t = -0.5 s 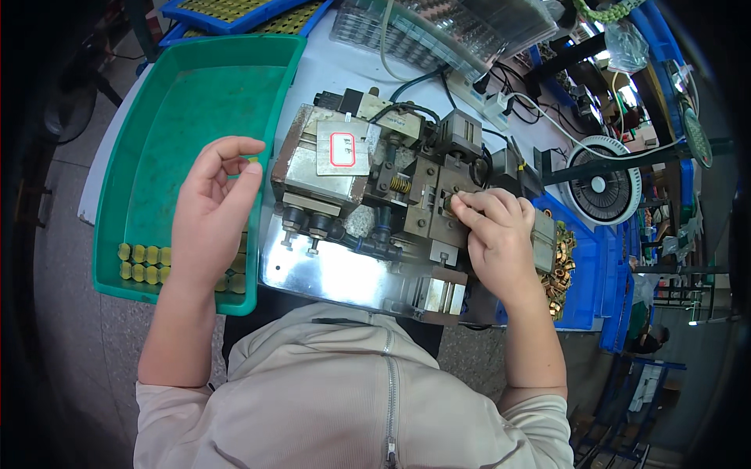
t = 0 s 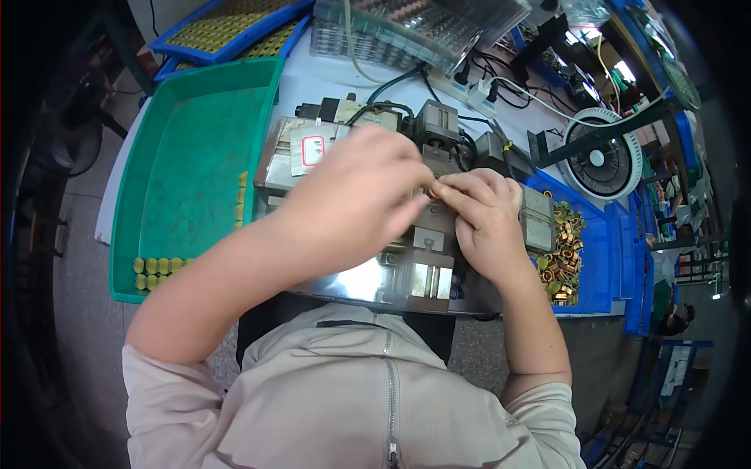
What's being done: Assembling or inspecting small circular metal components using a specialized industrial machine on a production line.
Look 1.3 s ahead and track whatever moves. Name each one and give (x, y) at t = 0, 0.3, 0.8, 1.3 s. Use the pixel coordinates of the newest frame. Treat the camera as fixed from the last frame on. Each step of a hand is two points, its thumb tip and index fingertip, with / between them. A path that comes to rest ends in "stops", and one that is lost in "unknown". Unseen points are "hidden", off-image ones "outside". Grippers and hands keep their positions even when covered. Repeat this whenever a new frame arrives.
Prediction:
small copper coil with yellow cap: (433, 190) (433, 194) (441, 188) (226, 116)
left hand: (405, 197)/(418, 181) (427, 196)/(435, 183) (430, 188)/(441, 176) (229, 134)/(237, 120)
right hand: (465, 210)/(445, 186) (585, 260)/(587, 242) (546, 269)/(549, 263) (549, 268)/(553, 264)

